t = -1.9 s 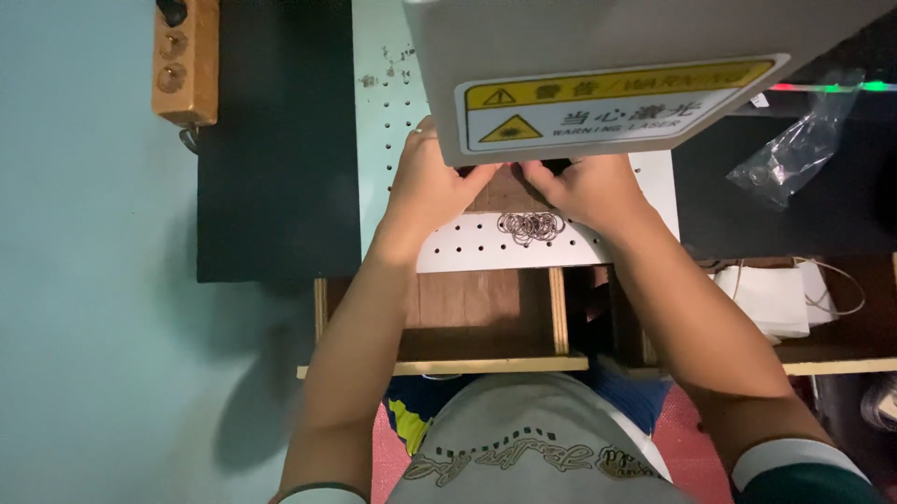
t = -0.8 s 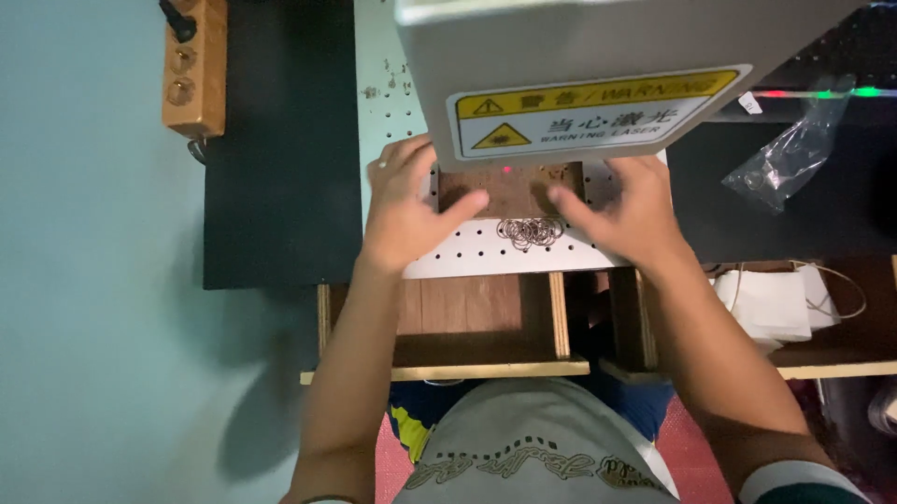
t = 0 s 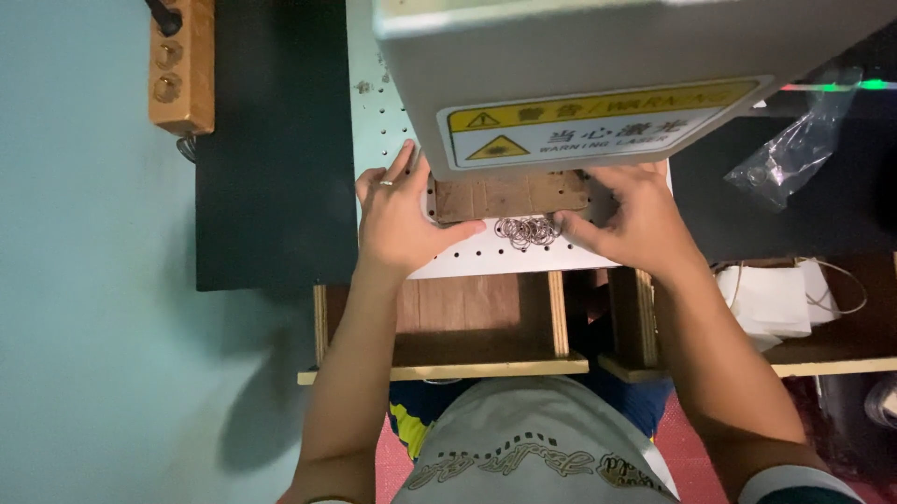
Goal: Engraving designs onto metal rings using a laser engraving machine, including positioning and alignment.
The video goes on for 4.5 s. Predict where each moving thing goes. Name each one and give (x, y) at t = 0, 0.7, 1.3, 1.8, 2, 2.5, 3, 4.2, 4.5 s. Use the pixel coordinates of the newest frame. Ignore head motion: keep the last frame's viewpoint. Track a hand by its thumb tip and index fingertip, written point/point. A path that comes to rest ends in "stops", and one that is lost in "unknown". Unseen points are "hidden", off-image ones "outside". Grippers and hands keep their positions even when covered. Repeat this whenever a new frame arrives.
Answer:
thin metal ring: hidden hidden hidden hidden hidden hidden hidden (608, 351) (622, 403)
left hand: (486, 227)/(426, 150) (487, 228)/(420, 148) (484, 231)/(427, 139) (488, 233)/(426, 135) (489, 236)/(422, 142) (486, 242)/(415, 135) (487, 247)/(414, 139) (584, 343)/(586, 338) (590, 401)/(600, 387)
right hand: (571, 222)/(575, 166) (569, 223)/(574, 172) (571, 218)/(574, 177) (573, 222)/(576, 171) (573, 223)/(577, 172) (597, 203)/(594, 167) (606, 173)/(596, 138) (606, 346)/(630, 316) (630, 400)/(704, 395)

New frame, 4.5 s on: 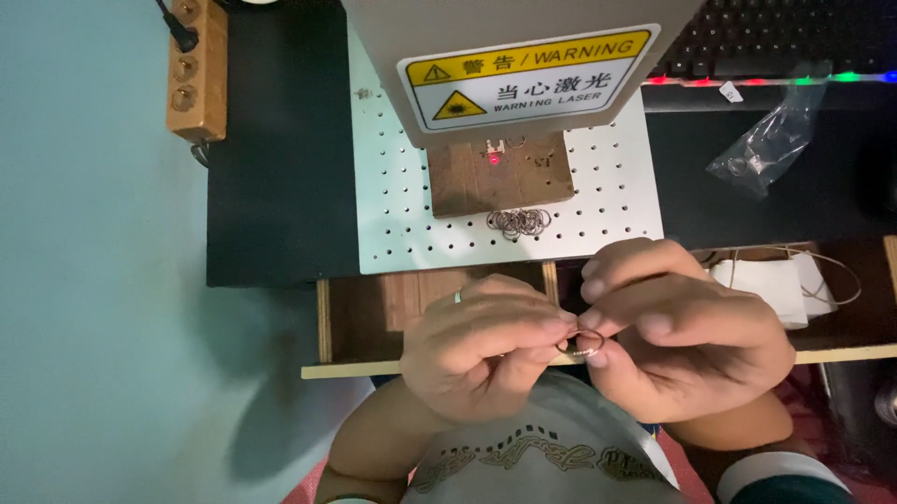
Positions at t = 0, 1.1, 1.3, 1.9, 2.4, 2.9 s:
thin metal ring: (580, 342) (560, 373) (557, 371) (553, 339) (552, 322) (536, 137)
left hand: (552, 341)/(560, 328) (525, 339)/(535, 347) (523, 341)/(533, 344) (527, 317)/(530, 309) (519, 304)/(533, 298) (452, 198)/(448, 194)
right hand: (591, 344)/(648, 325) (572, 370)/(585, 358) (569, 369)/(580, 354) (559, 332)/(573, 314) (562, 314)/(569, 297) (560, 144)/(562, 136)

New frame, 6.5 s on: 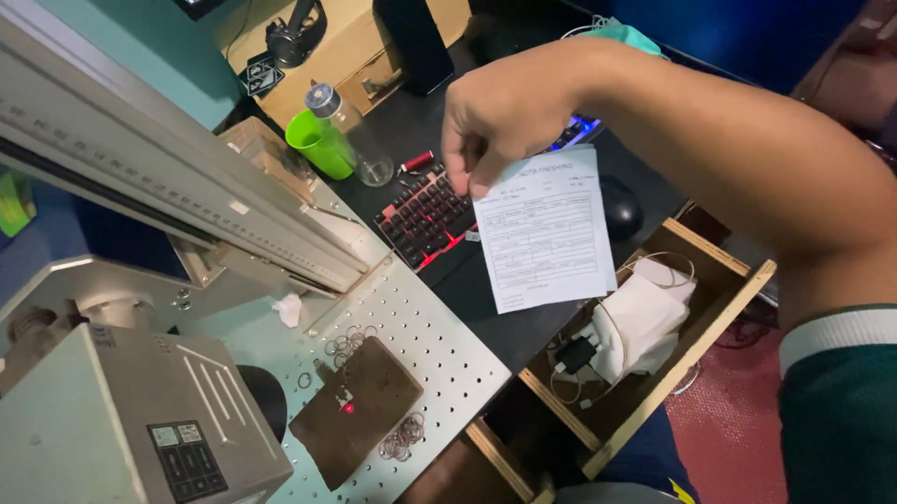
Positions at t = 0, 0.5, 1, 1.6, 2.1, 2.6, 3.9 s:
thin metal ring: hidden hidden (379, 446) (371, 489) (330, 426) hidden hidden
white printed paper slip: (544, 230) (497, 182) hidden hidden hidden hidden hidden
right hand: (480, 195)/(476, 195) (473, 115)/(459, 113) unknown

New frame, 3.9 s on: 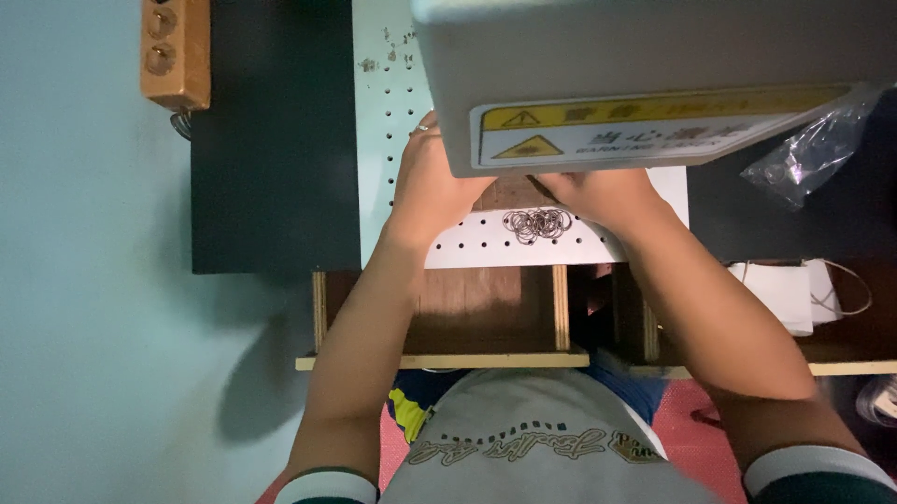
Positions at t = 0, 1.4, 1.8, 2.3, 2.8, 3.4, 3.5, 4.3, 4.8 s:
left hand: (513, 144)/(487, 162) (481, 218)/(448, 138) (477, 216)/(452, 149) (474, 219)/(442, 153) (474, 218)/(440, 144) (478, 223)/(428, 134) (477, 222)/(428, 133) (479, 219)/(428, 126) (477, 222)/(422, 127)
right hand: (520, 139)/(536, 145) (585, 220)/(608, 196) (582, 200)/(623, 219) (587, 206)/(616, 212) (584, 205)/(621, 217) (582, 215)/(604, 193) (585, 214)/(604, 184) (611, 183)/(633, 134) (539, 134)/(542, 126)

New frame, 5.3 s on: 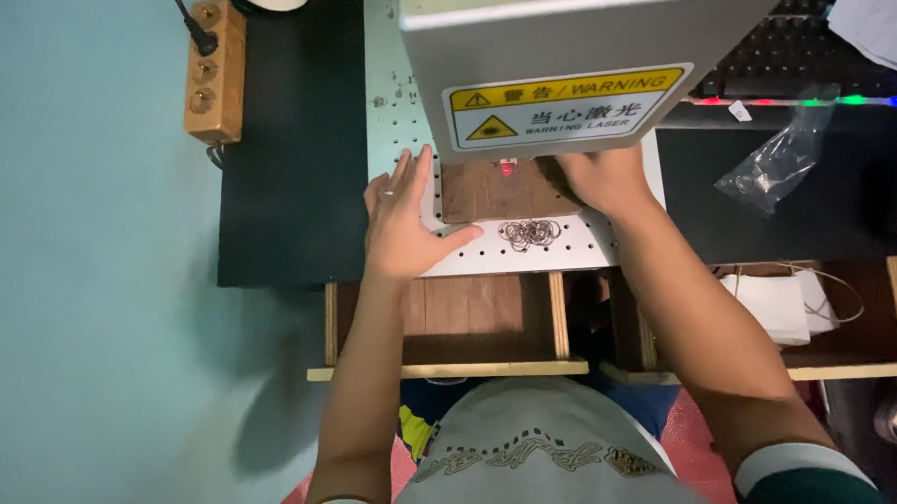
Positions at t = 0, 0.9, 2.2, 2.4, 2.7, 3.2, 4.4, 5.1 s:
thin metal ring: hidden (515, 232) (517, 194) (514, 190) (510, 165) hidden hidden hidden
left hand: (479, 230)/(428, 148) (512, 236)/(513, 234) (506, 196)/(505, 189) (500, 193)/(501, 184) (487, 177)/(480, 172) (503, 169)/(489, 165) (503, 162)/(495, 142) (505, 168)/(489, 141)
right hand: (545, 116)/(547, 122) (552, 138)/(555, 144) (526, 196)/(522, 193) (524, 187)/(526, 187) (531, 175)/(528, 172) (518, 161)/(524, 155) (516, 160)/(530, 166) (510, 163)/(527, 157)

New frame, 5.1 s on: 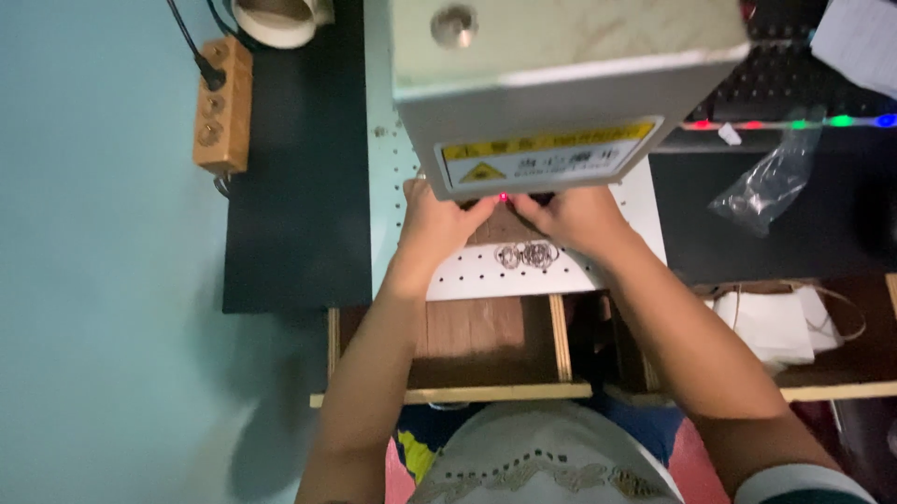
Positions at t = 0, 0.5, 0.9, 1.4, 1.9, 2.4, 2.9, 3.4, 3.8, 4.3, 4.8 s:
left hand: (500, 196)/(484, 170) (495, 191)/(487, 169) (494, 192)/(484, 171) (466, 244)/(430, 190) (473, 251)/(437, 184) (470, 248)/(438, 180) (471, 250)/(438, 183) (471, 249)/(437, 179) (468, 254)/(424, 175) stops
right hand: (505, 191)/(521, 184) (505, 194)/(526, 193) (507, 195)/(529, 199) (561, 228)/(571, 193) (574, 240)/(575, 202) (569, 241)/(570, 199) (569, 243)/(570, 199) (568, 241)/(569, 199) (566, 246)/(569, 198) (568, 246)/(572, 193) (582, 217)/(597, 180)

